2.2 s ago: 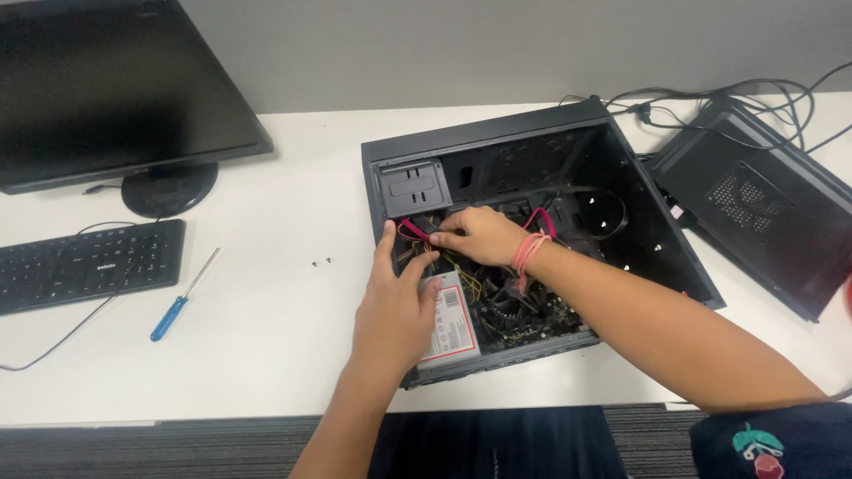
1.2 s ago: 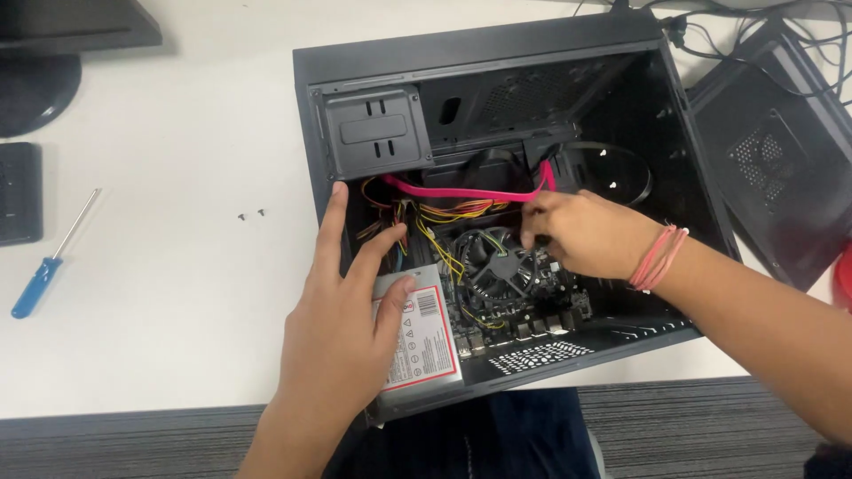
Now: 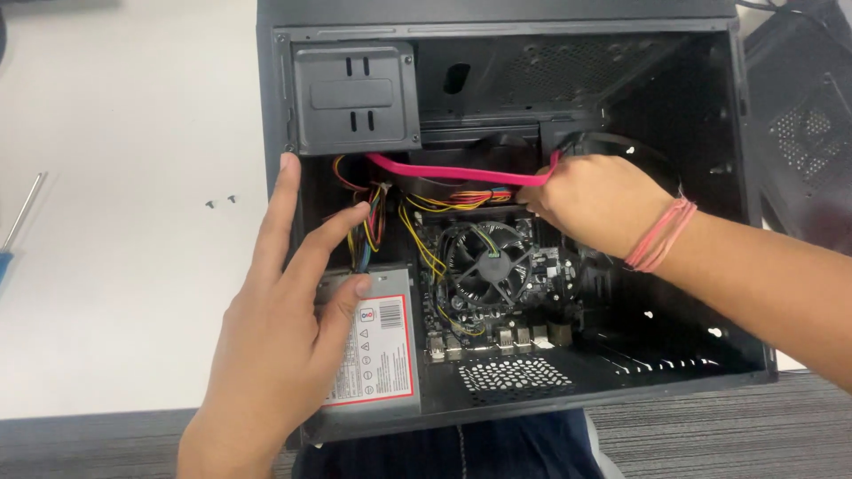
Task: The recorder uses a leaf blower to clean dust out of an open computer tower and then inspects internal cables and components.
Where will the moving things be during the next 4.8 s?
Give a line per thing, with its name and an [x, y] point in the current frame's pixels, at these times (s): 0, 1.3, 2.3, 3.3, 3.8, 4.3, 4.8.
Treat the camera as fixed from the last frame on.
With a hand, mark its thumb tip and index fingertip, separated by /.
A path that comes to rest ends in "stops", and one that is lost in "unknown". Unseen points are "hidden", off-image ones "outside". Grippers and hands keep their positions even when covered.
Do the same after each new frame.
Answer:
open black computer tower: [513, 213] [507, 230] [493, 233] [481, 201] [484, 183] [485, 173] [472, 172]
pink SATA cable: [473, 174] [484, 153] [486, 155] [493, 152] [481, 142] stops
flat black ribbon cable: hidden [577, 240] [583, 246] [550, 202] stops
left hand: [363, 280]/[360, 210] [361, 282]/[354, 212] [360, 282]/[354, 216] [365, 274]/[364, 206] [367, 275]/[366, 209] [372, 268]/[366, 204] [377, 266]/[370, 197]
right hand: [533, 209]/[546, 199] [580, 188]/[580, 176] [591, 200]/[592, 182] [575, 179]/[573, 179] [601, 184]/[594, 165] [591, 294]/[560, 284] [576, 290]/[562, 282]

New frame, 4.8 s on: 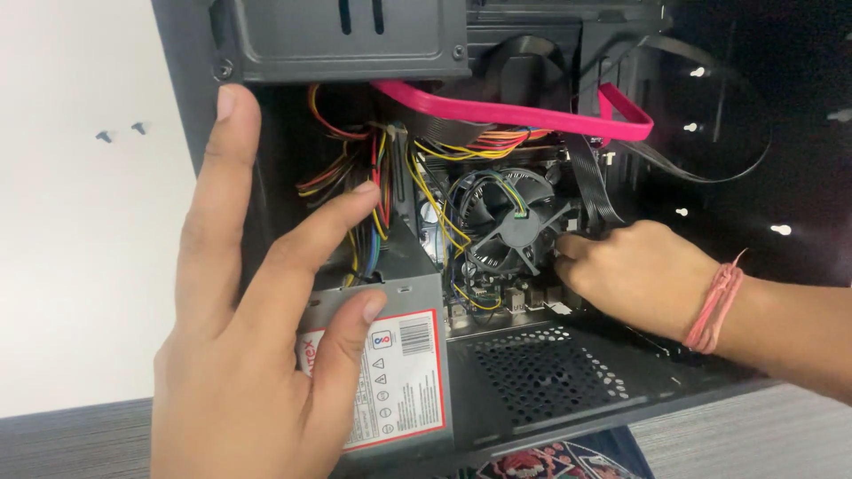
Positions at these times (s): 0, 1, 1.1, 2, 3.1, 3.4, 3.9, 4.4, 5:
open black computer tower: [519, 166] [547, 207] [557, 209] [525, 212] [597, 219] [603, 210] [586, 195] [585, 188] [584, 207]
flat black ribbon cable: [592, 186] [592, 186] [592, 186] [592, 186] [625, 201] [631, 204] [602, 204] [555, 179] [557, 185]
left hand: [377, 300]/[364, 204] [366, 303]/[358, 203] [366, 308]/[358, 209] [366, 309]/[352, 205] [364, 308]/[351, 213] [366, 310]/[350, 217] [369, 308]/[343, 214] [364, 306]/[344, 212] [359, 311]/[336, 222]
right hand: [593, 280]/[575, 267] [590, 278]/[577, 272] [591, 289]/[582, 270] [474, 312]/[471, 292] [586, 274]/[575, 241] [682, 238]/[673, 207] [642, 264]/[612, 246] [611, 235]/[620, 209] [605, 253]/[606, 211]

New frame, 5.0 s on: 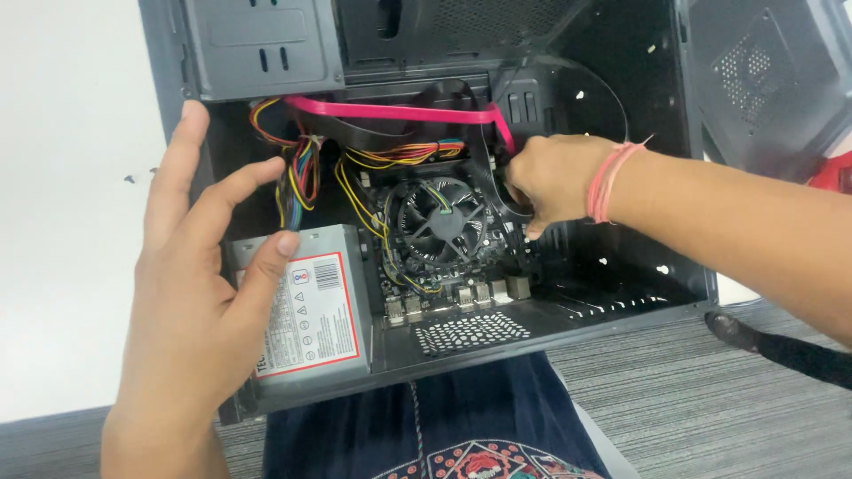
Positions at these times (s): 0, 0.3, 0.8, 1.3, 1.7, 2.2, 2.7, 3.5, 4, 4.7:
open black computer tower: [442, 162] [438, 164] [433, 168] [431, 195] [433, 183] [432, 162] [431, 158] [435, 161] [442, 151] [436, 157]
left hand: [293, 235]/[275, 174] [290, 235]/[278, 171] [290, 235]/[277, 169] [277, 258]/[258, 181] [271, 254]/[256, 178] [281, 238]/[263, 170] [284, 233]/[267, 167] [275, 241]/[263, 170] [289, 226]/[268, 159] [276, 237]/[263, 161]
right hand: [533, 235]/[532, 202] [531, 214]/[529, 199] [539, 207]/[535, 198] [524, 224]/[532, 204] [522, 223]/[531, 201] [526, 223]/[540, 204] [538, 206]/[537, 203] [525, 168]/[519, 149] [516, 160]/[523, 140] [513, 159]/[521, 140]

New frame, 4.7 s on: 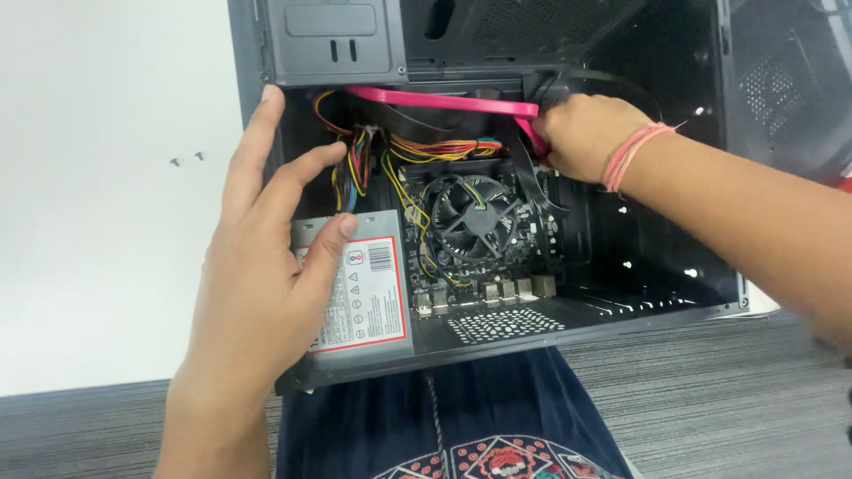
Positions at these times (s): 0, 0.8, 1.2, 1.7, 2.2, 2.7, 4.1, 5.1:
open black computer tower: [493, 157] [507, 161] [506, 162] [497, 166] [484, 168] [492, 161] [526, 165] [512, 162]
pink SATA cable: [455, 102] [468, 132] [466, 120] [460, 112] [455, 109] [457, 99] [479, 96] [495, 120]
left hand: [343, 223]/[337, 153] [351, 231]/[339, 164] [353, 232]/[342, 165] [355, 230]/[343, 162] [361, 224]/[347, 161] [360, 226]/[345, 157] [366, 235]/[351, 153] unknown
right hand: [545, 165]/[553, 147] [556, 166]/[560, 145] [558, 158]/[549, 128] [557, 178]/[565, 150] [559, 173]/[559, 145] [558, 178]/[551, 151] [566, 177]/[561, 142] outside

